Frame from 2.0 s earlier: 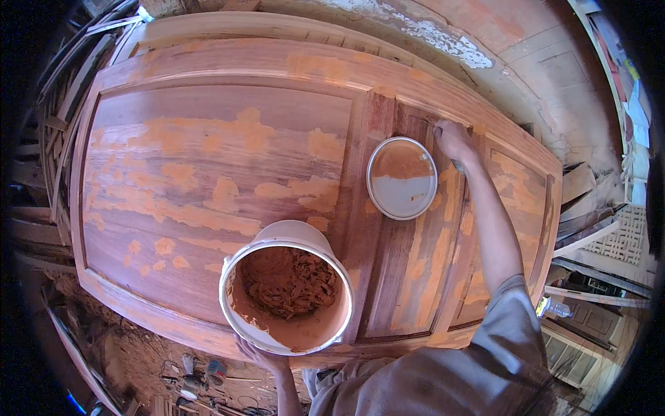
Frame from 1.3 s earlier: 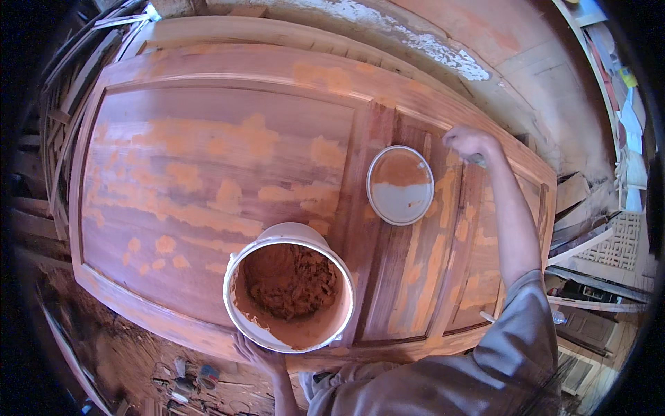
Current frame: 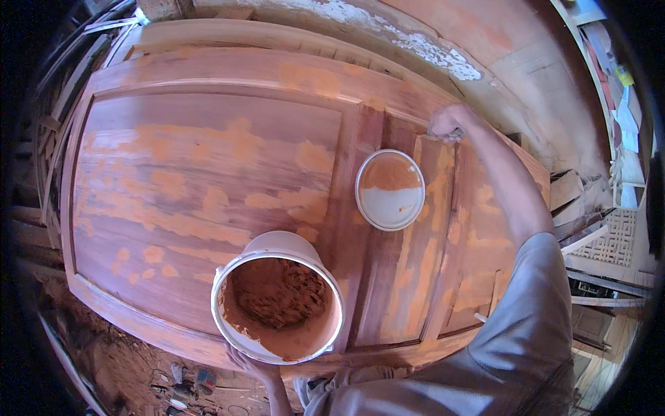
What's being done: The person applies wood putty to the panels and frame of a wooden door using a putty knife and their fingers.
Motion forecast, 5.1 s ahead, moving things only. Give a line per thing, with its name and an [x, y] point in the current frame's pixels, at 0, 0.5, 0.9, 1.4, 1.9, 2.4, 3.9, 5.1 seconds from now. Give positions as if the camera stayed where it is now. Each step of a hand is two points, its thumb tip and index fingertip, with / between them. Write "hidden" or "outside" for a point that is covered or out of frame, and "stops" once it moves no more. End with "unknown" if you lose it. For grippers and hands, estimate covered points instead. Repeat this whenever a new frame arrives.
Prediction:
putty knife: [453, 134] [458, 124] [464, 117] [465, 119] [436, 125] [436, 182] [448, 136] [465, 108]
right hand: [439, 132]/[443, 141] [442, 127]/[447, 133] [434, 126]/[432, 127] [434, 129]/[431, 131] [439, 129]/[431, 126] [425, 150]/[419, 143] [440, 135]/[427, 137] [434, 127]/[433, 129]

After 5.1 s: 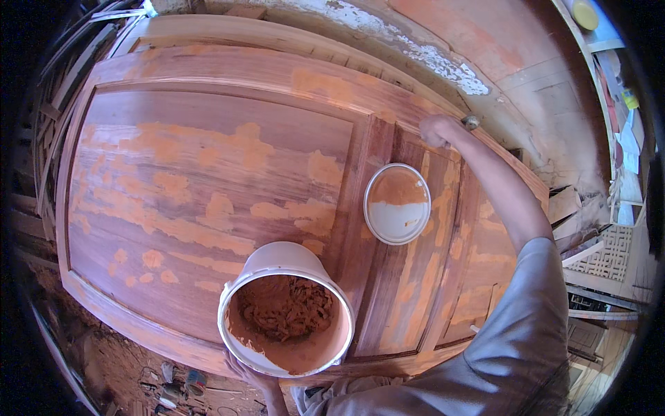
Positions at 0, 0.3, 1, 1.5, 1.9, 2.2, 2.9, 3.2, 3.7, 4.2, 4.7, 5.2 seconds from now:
putty knife: [469, 123] [462, 122] [440, 149] [432, 322] [405, 377] [399, 392] [379, 364] [394, 369] [420, 361] [403, 363] [401, 369] [361, 344]
left hand: [269, 359]/[235, 353] [265, 355]/[236, 351] [260, 351]/[237, 348] [253, 348]/[234, 343] [246, 343]/[230, 337] [232, 330]/[217, 324] [299, 404]/[295, 396] [314, 395]/[310, 385] [388, 392]/[390, 382] [381, 388]/[384, 379] [305, 385]/[300, 373] [253, 391]/[239, 378]
right hand: [438, 141]/[436, 143] [434, 143]/[432, 146] [438, 154]/[431, 154] [443, 305]/[428, 306] [416, 371]/[401, 370] [413, 375]/[407, 379] [385, 362]/[383, 360] [392, 368]/[395, 365] [422, 363]/[421, 361] [401, 365]/[403, 362] [404, 369]/[404, 365] [343, 361]/[349, 347]

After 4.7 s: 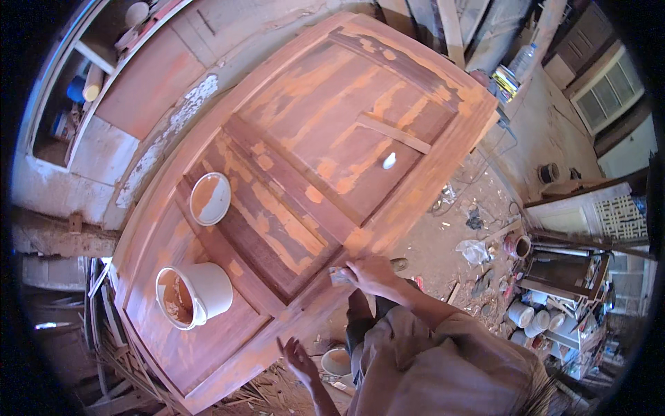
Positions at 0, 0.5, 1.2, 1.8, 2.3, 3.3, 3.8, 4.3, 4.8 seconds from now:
putty knife: [349, 274] [191, 280] [197, 292] [201, 294] [284, 295] [342, 328] [304, 367] [287, 304] [282, 254]
left hand: [298, 346]/[291, 339] [277, 374]/[270, 372] [244, 354]/[240, 351] [254, 347]/[251, 344] [285, 355]/[279, 354] [384, 375]/[382, 373] [325, 391]/[332, 391] [264, 384]/[269, 379] [254, 379]/[258, 372]
right hand: [343, 272]/[353, 267] [200, 297]/[180, 285] [205, 292]/[186, 290] [218, 301]/[195, 291] [293, 302]/[275, 285] [351, 332]/[337, 314] [314, 370]/[315, 357] [293, 317]/[299, 306] [291, 277]/[292, 254]

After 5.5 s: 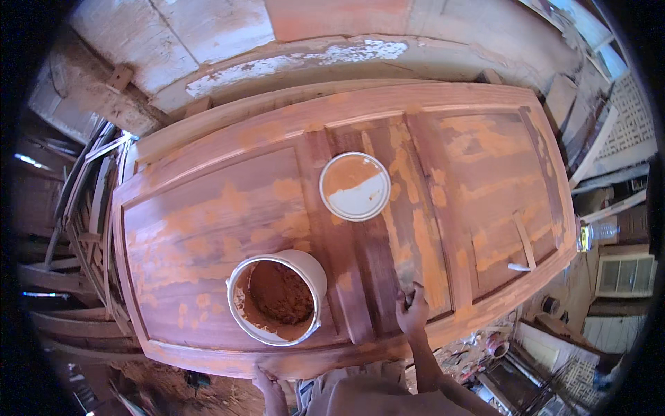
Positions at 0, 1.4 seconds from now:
left hand: [250, 364]/[257, 363] [268, 366]/[273, 353]
right hand: [400, 296]/[414, 282] [393, 301]/[400, 293]

